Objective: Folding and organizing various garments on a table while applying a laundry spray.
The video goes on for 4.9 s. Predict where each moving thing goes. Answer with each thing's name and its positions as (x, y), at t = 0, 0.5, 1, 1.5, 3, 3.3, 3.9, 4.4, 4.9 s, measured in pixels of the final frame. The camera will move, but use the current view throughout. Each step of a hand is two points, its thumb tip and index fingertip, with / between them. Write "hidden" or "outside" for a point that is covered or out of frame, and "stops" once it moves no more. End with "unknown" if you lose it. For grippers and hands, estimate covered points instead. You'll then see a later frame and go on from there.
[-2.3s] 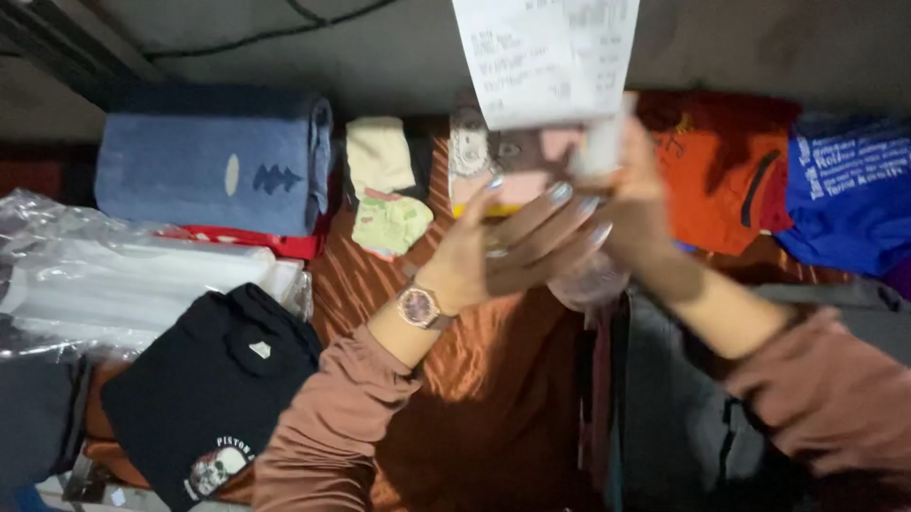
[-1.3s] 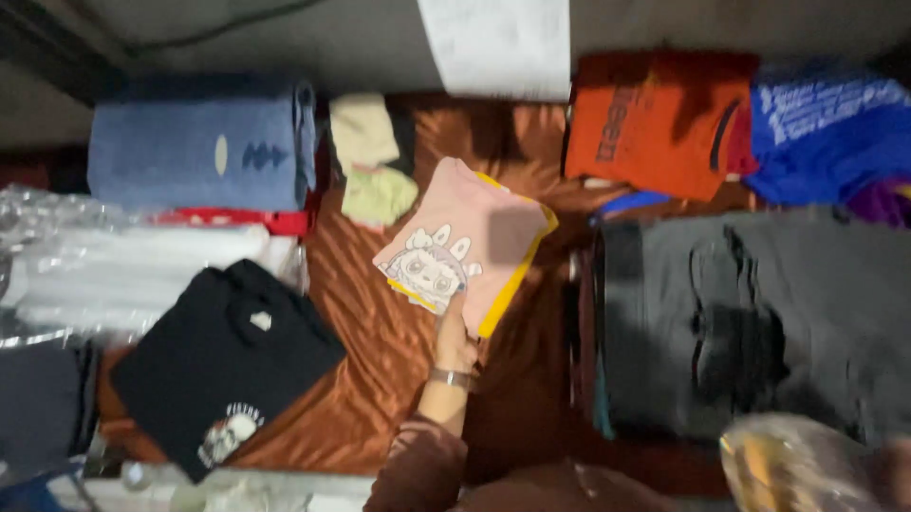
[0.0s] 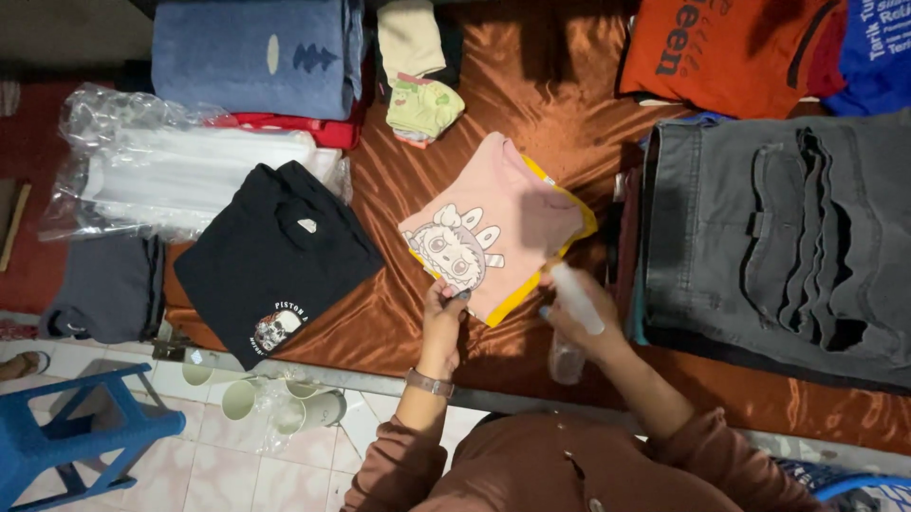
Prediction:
clear spray bottle: (572, 321) (589, 312) (566, 354) (592, 320) (786, 467) outside outside outside outside
folded pink cartoon and yellow shirts: (495, 230) (500, 232) (508, 221) (504, 234) hidden outside outside outside outside
left hand: (466, 297)/(456, 275) (465, 293)/(462, 280) (468, 215)/(467, 200) (447, 314)/(433, 270) unknown
right hand: (550, 311)/(552, 284) (564, 301)/(569, 268) (543, 349)/(535, 319) (571, 310)/(573, 271) (751, 469)/(733, 413) (881, 508)/(845, 459) outside outside outside

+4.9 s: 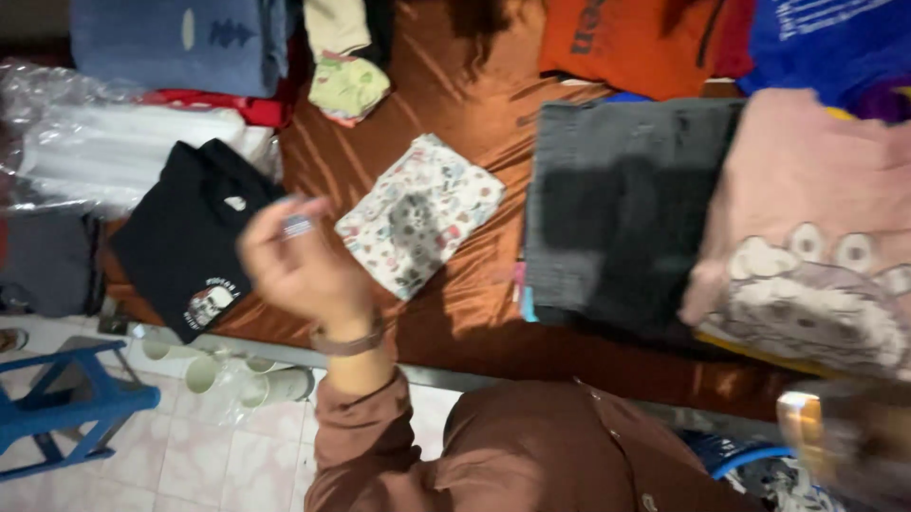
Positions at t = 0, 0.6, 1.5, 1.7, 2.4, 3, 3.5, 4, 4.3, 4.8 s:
clear spray bottle: (840, 441) (488, 323) (509, 300) (475, 311) (515, 285) (521, 283) (492, 292) (501, 348) (556, 391) (660, 434)
folded cow-print and white garments: (420, 216) (420, 216) (432, 211) (423, 204) (432, 213) (433, 197) (426, 201) (438, 230) (428, 244) (719, 117)
left hand: (295, 214)/(288, 206) (425, 292)/(423, 257) (399, 230)/(407, 225) (382, 177)/(393, 177) (401, 277)/(422, 256) (375, 202)/(398, 184) (379, 245)/(409, 238) (417, 225)/(417, 217) (400, 243)/(414, 234) (590, 165)/(625, 102)
right hand: (788, 411)/(770, 321) (462, 309)/(466, 291) (479, 286)/(486, 257) (456, 302)/(457, 273) (487, 273)/(492, 228) (493, 246)/(502, 235) (466, 285)/(468, 244) (483, 344)/(491, 306) (538, 374)/(537, 351) (638, 433)/(636, 385)

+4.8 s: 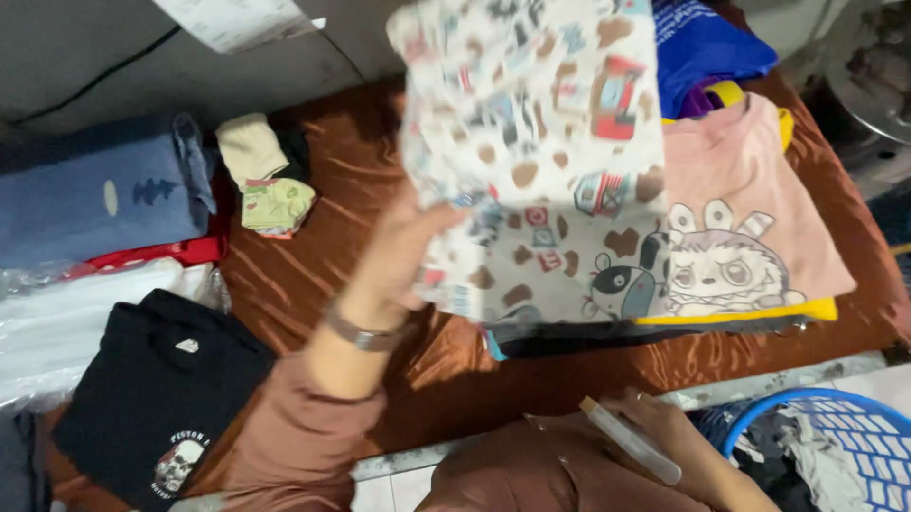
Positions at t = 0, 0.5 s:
clear spray bottle: (632, 442) (767, 453)
folded cow-print and white garments: (538, 164) (559, 235)
left hand: (465, 220)/(481, 165) (495, 279)/(460, 222)
right hand: (614, 448)/(597, 401) (735, 451)/(705, 386)

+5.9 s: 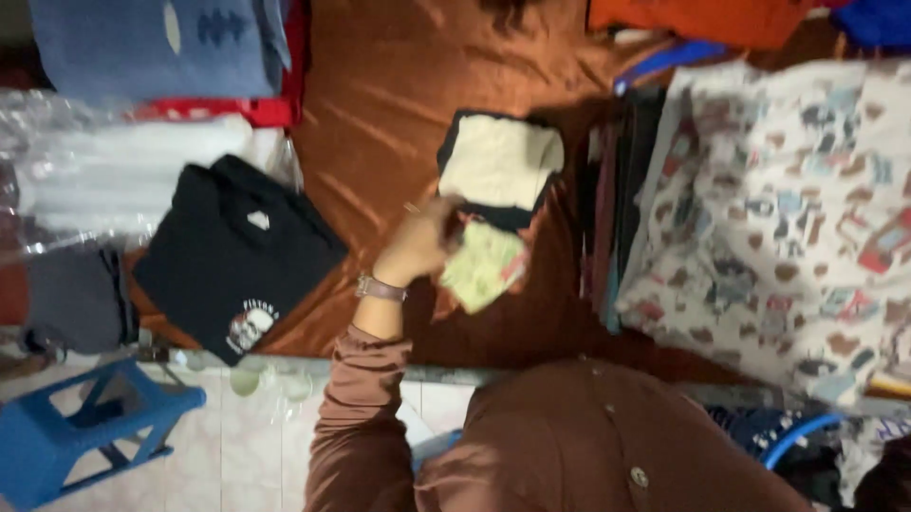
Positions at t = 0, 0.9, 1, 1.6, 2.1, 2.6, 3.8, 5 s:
clear spray bottle: hidden (564, 360) (562, 363) (567, 356) (549, 388) (742, 450) (560, 349) (558, 306)
light green folded underwear stack: (484, 265) (478, 281) (478, 281) (471, 267) (476, 270) (659, 256) hidden hidden
left hand: (465, 272)/(474, 231) (355, 306)/(352, 296) (355, 305)/(354, 296) (476, 271)/(479, 248) (494, 300)/(473, 256) (634, 324)/(643, 258) (336, 253)/(298, 228) (503, 176)/(498, 151)
right hand: outside/(521, 490) (533, 356)/(535, 327) (535, 359)/(536, 336) (538, 338)/(541, 298) (540, 389)/(533, 353) (717, 443)/(705, 397) (546, 355)/(538, 326) (546, 284)/(553, 238)

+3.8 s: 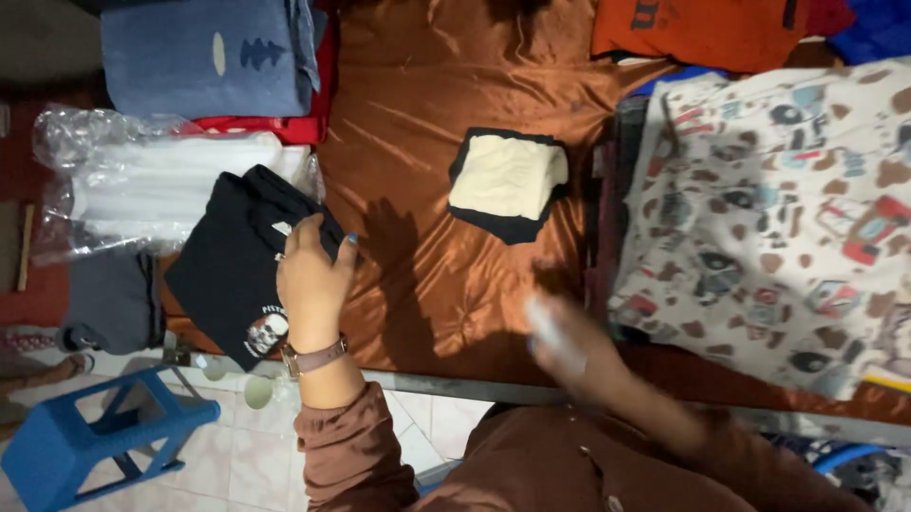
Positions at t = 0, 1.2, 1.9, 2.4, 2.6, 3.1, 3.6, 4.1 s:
clear spray bottle: (555, 338) (558, 305) (561, 300) (564, 298) (559, 308) (546, 310) (613, 433) outside
cream and black folded underwear stack: (507, 181) (507, 184) (502, 178) (501, 186) (500, 164) (506, 199) (498, 207) outside
left hand: (350, 240)/(317, 216) (508, 181)/(505, 160) (486, 167)/(488, 154) (496, 194)/(501, 165) (476, 162)/(479, 144) (496, 189)/(471, 166) (486, 201)/(478, 190) outside
right hand: (542, 345)/(534, 314) (547, 283)/(555, 240) (542, 282)/(555, 238) (550, 279)/(566, 236) (549, 282)/(554, 243) (521, 307)/(533, 272) (590, 439)/(590, 387) outside/(870, 479)

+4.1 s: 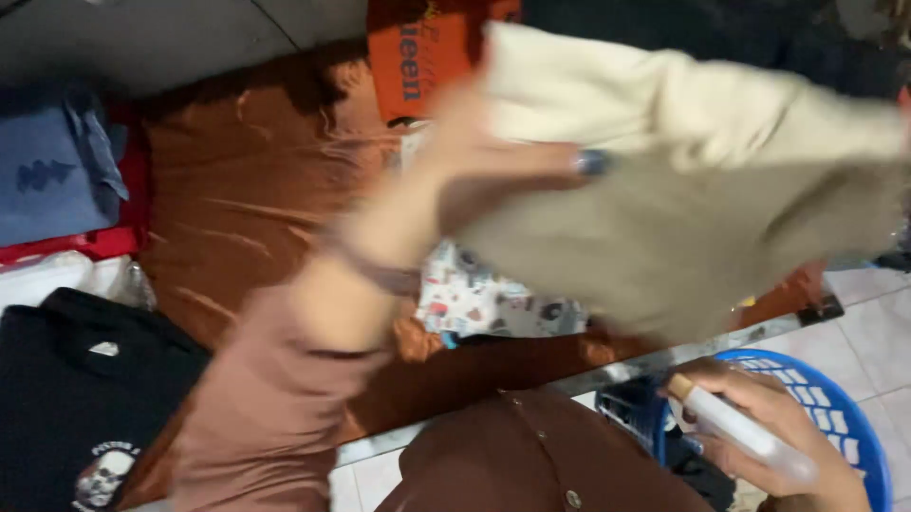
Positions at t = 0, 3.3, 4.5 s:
clear spray bottle: (740, 431) (708, 290) (430, 290)
cream and black folded underwear stack: (683, 171) (681, 190) (681, 190)
orange Little Queen shirt: (424, 60) (318, 244) (316, 249)
left hand: (574, 171)/(591, 121) (303, 329)/(287, 325) (295, 326)/(291, 311)
right hand: (700, 446)/(675, 387) (684, 427)/(609, 317) (409, 277)/(408, 234)

